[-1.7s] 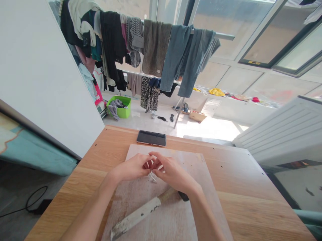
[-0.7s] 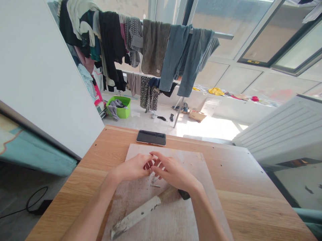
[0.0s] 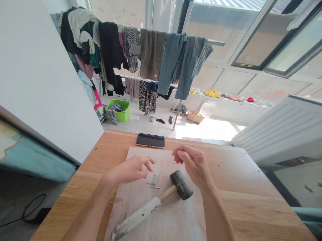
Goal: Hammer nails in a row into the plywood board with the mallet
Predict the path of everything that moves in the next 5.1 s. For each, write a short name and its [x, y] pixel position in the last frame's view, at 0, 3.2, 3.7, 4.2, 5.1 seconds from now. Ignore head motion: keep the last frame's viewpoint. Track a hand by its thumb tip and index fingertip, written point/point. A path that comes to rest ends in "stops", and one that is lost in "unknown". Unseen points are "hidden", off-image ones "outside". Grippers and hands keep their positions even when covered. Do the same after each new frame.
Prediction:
rubber mallet: [158, 200] [178, 209] [134, 201] [86, 191] [117, 196]
steel nail: hidden [156, 180] [156, 180] [156, 180] [156, 167]
left hand: [148, 173]/[155, 166] [155, 227]/[157, 221] unknown

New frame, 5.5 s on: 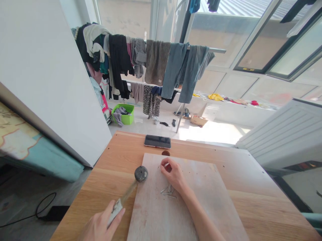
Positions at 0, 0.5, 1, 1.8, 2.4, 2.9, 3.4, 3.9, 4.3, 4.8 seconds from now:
rubber mallet: [130, 191] [129, 191] [131, 189] [144, 175] [140, 175] [140, 176] [141, 175] [140, 175] [143, 176] [157, 179]
steel nail: [165, 165] [160, 167] stops
steel nail: hidden hidden hidden hidden hidden [158, 174] [167, 165] stops
left hand: [116, 209]/[116, 206] [116, 209]/[116, 205] [121, 209]/[121, 211] [139, 193]/[137, 194] [137, 192]/[138, 197] [137, 191]/[138, 198] [138, 191]/[139, 197] [138, 189]/[138, 197] [139, 193]/[138, 203] [148, 195]/[148, 200]
right hand: [162, 166]/[162, 167] [161, 167]/[160, 168] [161, 168]/[158, 162] [161, 168]/[158, 158] [168, 172]/[167, 170] [166, 181]/[159, 180] [168, 167]/[166, 167] [168, 169]/[164, 163] [168, 169]/[164, 160] [179, 166]/[177, 156]

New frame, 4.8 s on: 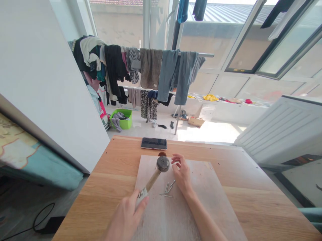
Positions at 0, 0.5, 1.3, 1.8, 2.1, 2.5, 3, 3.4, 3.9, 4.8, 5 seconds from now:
rubber mallet: [153, 179] [132, 183] [136, 183] [135, 182] [139, 181] [159, 176] [141, 177] [133, 179] [133, 179] [139, 178] [154, 177]
steel nail: hidden [172, 181] [169, 167] [166, 169] stops
steel nail: hidden hidden hidden hidden hidden hidden hidden [167, 187] [170, 176] [173, 169] [172, 169]
left hand: [144, 196]/[145, 201] [125, 200]/[127, 200] [126, 200]/[126, 197] [126, 199]/[128, 202] [130, 200]/[132, 199] [150, 191]/[149, 195] [132, 195]/[133, 193] [124, 197]/[124, 196] [124, 197]/[123, 196] [130, 197]/[132, 197] [146, 193]/[146, 192]
right hand: [175, 166]/[172, 156] [182, 184]/[173, 182] [174, 170]/[168, 170] [167, 168]/[166, 162] [167, 169]/[166, 162] [173, 171]/[172, 155] [177, 188]/[169, 183] [175, 191]/[169, 191] [175, 182]/[168, 178] [175, 170]/[172, 164] [174, 170]/[172, 161]

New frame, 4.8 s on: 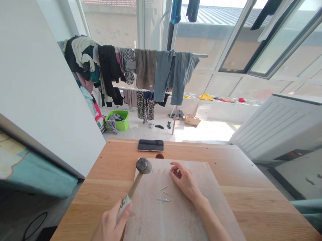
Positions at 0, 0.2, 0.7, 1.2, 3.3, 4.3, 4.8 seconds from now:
rubber mallet: [136, 183] [152, 181] [157, 181] [136, 183] hidden hidden hidden
steel nail: [164, 189] [164, 189] [164, 189] [164, 189] [164, 189] [186, 173] [183, 172]
left hand: [127, 204]/[129, 203] [143, 199]/[143, 197] [147, 198]/[146, 196] [127, 203]/[127, 199] unknown
right hand: [172, 172]/[169, 166] [172, 172]/[170, 164] [173, 173]/[172, 160] [175, 197]/[165, 198] [180, 176]/[179, 171] [189, 175]/[183, 170] [185, 173]/[181, 165]

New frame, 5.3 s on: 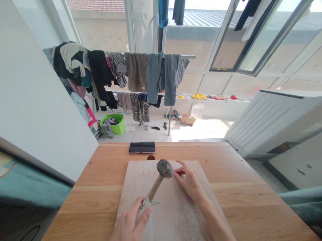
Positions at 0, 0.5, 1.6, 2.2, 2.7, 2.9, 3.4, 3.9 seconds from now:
rubber mallet: [156, 186] [157, 180] [165, 182] [125, 186] [125, 186] [126, 186] [126, 186] hidden
steel nail: hidden hidden hidden [149, 200] [176, 178] [188, 172] [182, 172] [181, 173]
left hand: [146, 207]/[145, 203] [150, 198]/[147, 194] [155, 200]/[156, 199] [116, 208]/[118, 204] [115, 209]/[117, 205] [114, 210]/[118, 205] [115, 211]/[119, 207] unknown
right hand: [176, 173]/[174, 162] [176, 172]/[174, 162] [188, 170]/[184, 161] [155, 204]/[151, 204] [179, 180]/[176, 177] [188, 174]/[185, 169] [185, 175]/[181, 169] [183, 173]/[180, 168]

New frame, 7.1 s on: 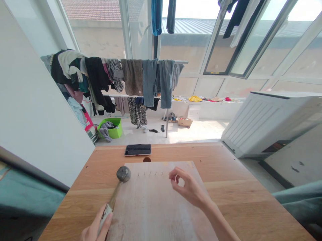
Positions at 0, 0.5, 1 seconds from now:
steel nail: [171, 179] [186, 173] [184, 174]
right hand: [175, 181]/[172, 182] [186, 173]/[185, 173] [186, 175]/[183, 169]

